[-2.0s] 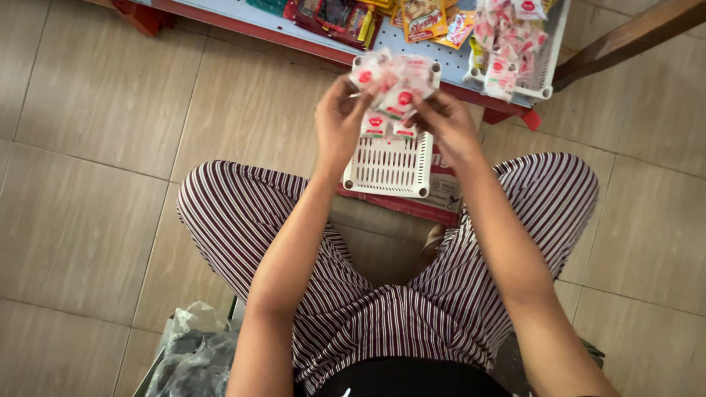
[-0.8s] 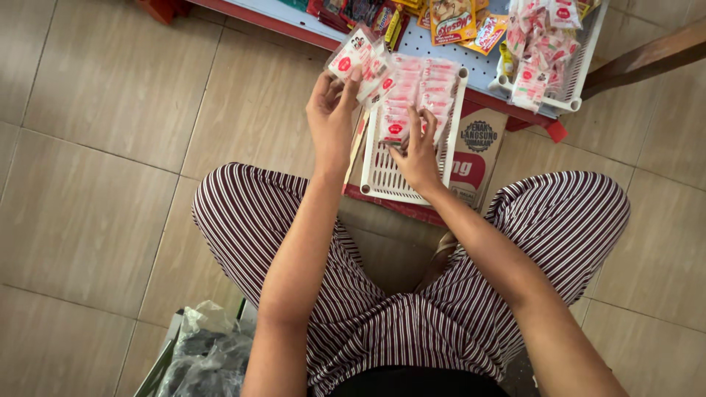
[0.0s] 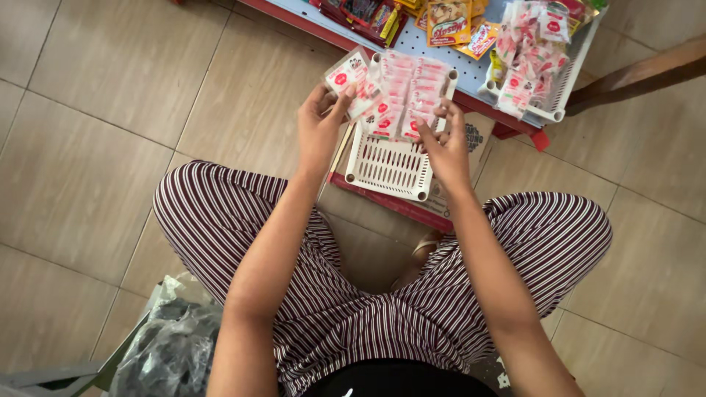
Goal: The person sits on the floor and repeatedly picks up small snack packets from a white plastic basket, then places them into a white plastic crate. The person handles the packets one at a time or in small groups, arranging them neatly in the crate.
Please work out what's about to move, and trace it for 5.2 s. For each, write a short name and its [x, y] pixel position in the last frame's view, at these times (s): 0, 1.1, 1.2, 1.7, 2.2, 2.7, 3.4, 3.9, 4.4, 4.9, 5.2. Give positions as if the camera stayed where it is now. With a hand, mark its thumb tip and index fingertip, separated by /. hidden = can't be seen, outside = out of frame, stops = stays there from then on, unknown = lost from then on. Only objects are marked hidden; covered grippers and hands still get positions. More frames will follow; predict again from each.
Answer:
white and red sachet: [363, 96] [431, 99] [436, 92] [403, 115] [398, 113] [396, 118] [399, 122] [444, 111] [430, 126] [419, 107] [410, 116]
white and red sachet: [347, 73] [372, 82] [373, 83] [386, 86] [380, 80] [386, 84] [391, 81] [387, 89] [410, 106] [390, 99] [396, 101]
left hand: [349, 91]/[350, 82] [373, 96]/[375, 90] [374, 98]/[374, 90] [379, 97]/[387, 101] [377, 97]/[384, 93] [380, 95]/[388, 93] [393, 85]/[389, 97] [387, 96]/[386, 96] [409, 116]/[410, 118] [396, 107]/[398, 104] [402, 111]/[403, 103]
right hand: [420, 123]/[440, 100] [448, 106]/[448, 97] [450, 104]/[449, 94] [388, 142]/[393, 120] [425, 119]/[434, 101] [422, 118]/[420, 114] [423, 123]/[429, 109] [454, 105]/[459, 99] [428, 108]/[433, 97] [431, 101]/[437, 93] [424, 113]/[428, 109]

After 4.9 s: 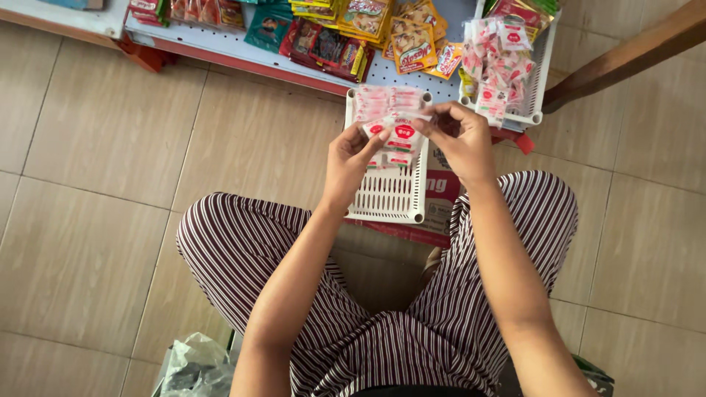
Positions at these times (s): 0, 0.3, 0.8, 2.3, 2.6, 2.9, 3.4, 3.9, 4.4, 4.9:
white and red sachet: [406, 132] [399, 142] [410, 154] [403, 154] stops
white and red sachet: [377, 128] [383, 128] [348, 111] [345, 114] [351, 114] [397, 135] [405, 142] [405, 143] [402, 142] [391, 148]
left hand: [384, 135]/[385, 131] [391, 136]/[390, 128] [349, 116]/[348, 110] [345, 114]/[347, 112] [347, 115]/[352, 110] [393, 136]/[393, 135] [385, 135]/[389, 114] [390, 138]/[383, 135] [393, 143]/[390, 131] [358, 118]/[360, 105]
right hand: [416, 123]/[420, 114] [412, 134]/[415, 129] [417, 154]/[419, 151] [395, 173]/[408, 126] [412, 145]/[434, 109] [408, 150]/[404, 142] [424, 146]/[411, 132] [432, 134]/[404, 134] [419, 145]/[421, 140] [402, 148]/[403, 142]

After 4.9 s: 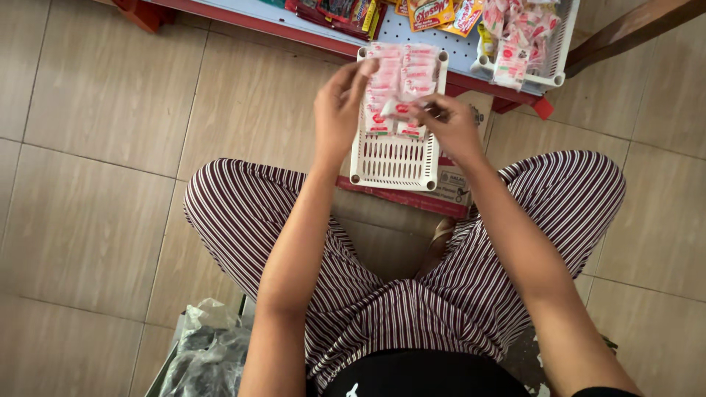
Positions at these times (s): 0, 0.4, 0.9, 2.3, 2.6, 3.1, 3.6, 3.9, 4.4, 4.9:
white and red sachet: [400, 110] [384, 128] [383, 128] hidden hidden [378, 129] stops
white and red sachet: [510, 65] [510, 65] [510, 65] [438, 79] [415, 77] [412, 77] [417, 74] [413, 88] [402, 82] [400, 92]
white and red sachet: hidden hidden hidden hidden hidden [534, 30] [452, 86] [450, 87] [447, 80] [427, 103]
left hand: [368, 75]/[370, 62] [343, 69]/[361, 67] [344, 72]/[363, 71] [403, 96]/[408, 98] [396, 96]/[396, 98] [395, 93]/[399, 94] [408, 101]/[408, 90] [412, 101]/[409, 102] [390, 88]/[394, 92] [411, 96]/[414, 93]
right hand: [412, 111]/[412, 105] [377, 140]/[394, 120] [377, 143]/[398, 109] [428, 107]/[442, 87] [491, 45]/[496, 31] [502, 32]/[511, 14] [442, 101]/[439, 90] [446, 94]/[437, 88] [439, 92]/[447, 82] [431, 103]/[436, 94]

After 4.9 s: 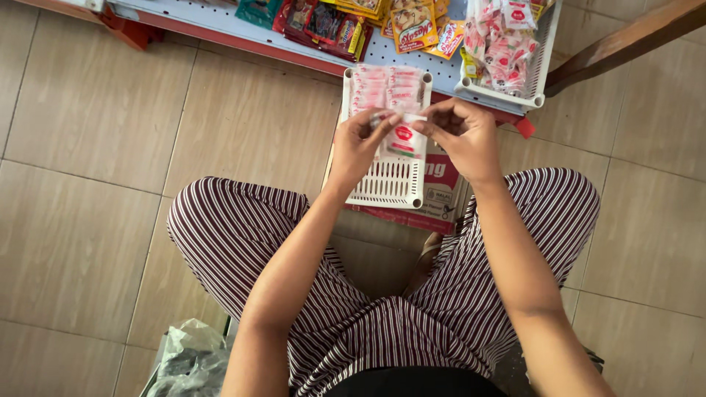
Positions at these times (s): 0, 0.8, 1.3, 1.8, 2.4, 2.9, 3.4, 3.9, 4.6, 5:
white and red sachet: [383, 119] [348, 96] [356, 112] [354, 102] [340, 101] [358, 114] [397, 140] [366, 151] [368, 145] [365, 144]
white and red sachet: [405, 135] [402, 145] [396, 153] [392, 154] [394, 147] [399, 155] stops
left hand: [397, 119]/[400, 116] [343, 92]/[352, 86] [348, 110]/[356, 105] [342, 101]/[353, 94] [332, 95]/[343, 86] [354, 107]/[361, 105] [361, 113]/[371, 109] [335, 123]/[340, 123] [344, 136]/[346, 127] [345, 138]/[344, 122]
right hand: [415, 127]/[420, 118] [414, 143]/[418, 136] [394, 162]/[410, 136] [384, 163]/[404, 130] [389, 158]/[406, 119] [401, 147]/[418, 117] [405, 149]/[408, 148] [364, 168]/[381, 149] [368, 163]/[385, 125] [368, 169]/[386, 125]

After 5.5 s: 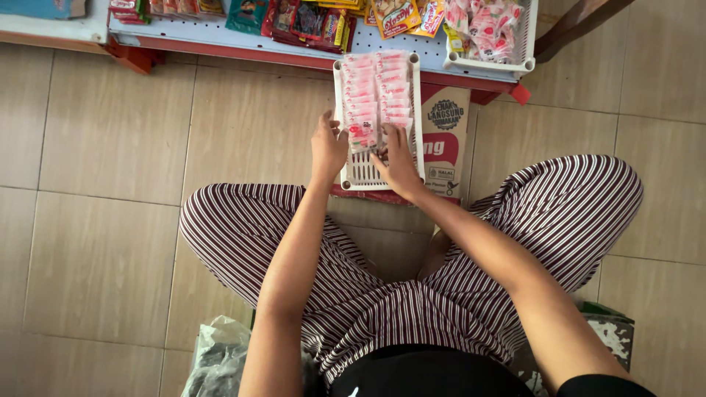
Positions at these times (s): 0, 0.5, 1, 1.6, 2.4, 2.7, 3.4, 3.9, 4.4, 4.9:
white and red sachet: [362, 133] [373, 140] [382, 127] [374, 112] [364, 136] [361, 132] [364, 117] stops
bunch of white and red sachets: hidden hidden hidden hidden hidden hidden hidden [489, 19] [480, 15] outside
left hand: [341, 131]/[330, 109] [371, 138]/[360, 118] [384, 142]/[376, 121] [366, 119]/[366, 107] [334, 103]/[346, 103] [338, 105]/[345, 105] [356, 98]/[349, 82] [398, 99]/[393, 68] [402, 103]/[402, 83] [397, 98]/[395, 82]
right hand: [372, 156]/[382, 124] [357, 159]/[391, 129] [379, 142]/[392, 116] [390, 120]/[392, 99] [372, 140]/[381, 127] [368, 147]/[384, 117] [378, 127]/[398, 80] [480, 33]/outside [488, 24]/outside outside/[537, 3]

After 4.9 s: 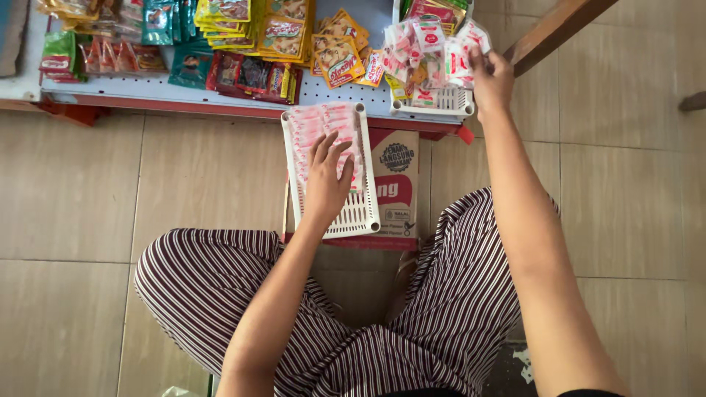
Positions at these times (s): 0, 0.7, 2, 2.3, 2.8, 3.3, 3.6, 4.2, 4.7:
bunch of white and red sachets: [466, 55] [432, 78] [306, 169] [313, 172] [323, 169] [313, 163] [302, 157] stops
white and red sachet: hidden hidden [379, 165] [381, 159] [360, 165] [370, 167] [360, 175] [372, 176] [370, 173]
left hand: [351, 159]/[348, 145] [355, 161]/[342, 140] [306, 175]/[306, 169] [317, 177]/[313, 172] [336, 175]/[327, 169] [321, 168]/[310, 161] [311, 163]/[301, 157] stops
right hand: [472, 49]/[473, 66] [440, 74]/[442, 78] [386, 160]/[387, 150] [399, 150]/[398, 145] [367, 174]/[369, 157] [380, 163]/[383, 151] [374, 170]/[377, 163] [372, 173]/[376, 162] [368, 189]/[374, 153]

